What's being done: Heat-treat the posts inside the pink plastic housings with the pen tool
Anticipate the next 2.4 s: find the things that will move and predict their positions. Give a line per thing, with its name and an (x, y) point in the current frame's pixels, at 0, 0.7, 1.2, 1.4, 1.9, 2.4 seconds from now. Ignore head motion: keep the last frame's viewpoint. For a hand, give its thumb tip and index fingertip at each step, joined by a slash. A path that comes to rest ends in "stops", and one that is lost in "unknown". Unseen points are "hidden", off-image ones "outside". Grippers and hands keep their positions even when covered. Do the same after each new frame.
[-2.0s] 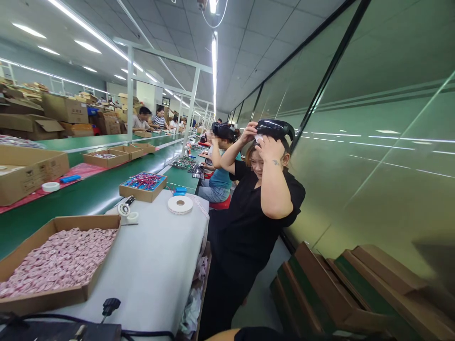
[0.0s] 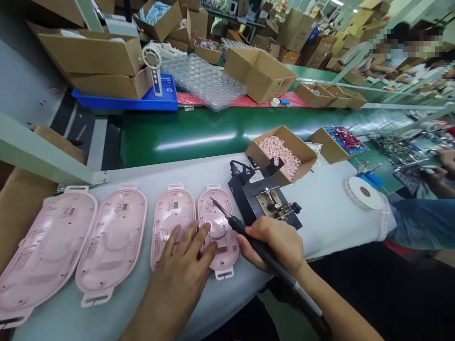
black and grey heated pen tool: (262, 250) (252, 251) (251, 249) (252, 248) stops

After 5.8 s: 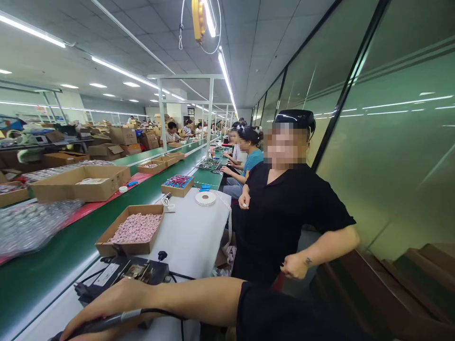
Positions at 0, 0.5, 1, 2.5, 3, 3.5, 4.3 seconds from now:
black and grey heated pen tool: (96, 326) (83, 333) (126, 321) outside outside outside hidden

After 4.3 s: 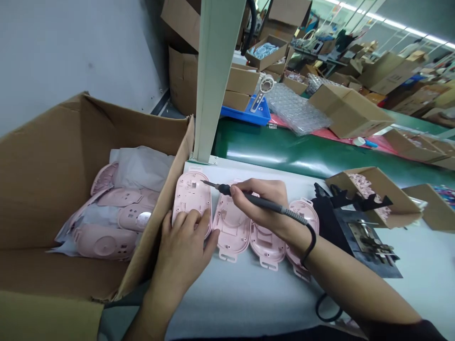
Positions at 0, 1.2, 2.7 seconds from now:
black and grey heated pen tool: (255, 200) (239, 201) (423, 232)
right hand: (233, 190)/(233, 195) (218, 192)/(219, 196) (428, 226)/(411, 211)

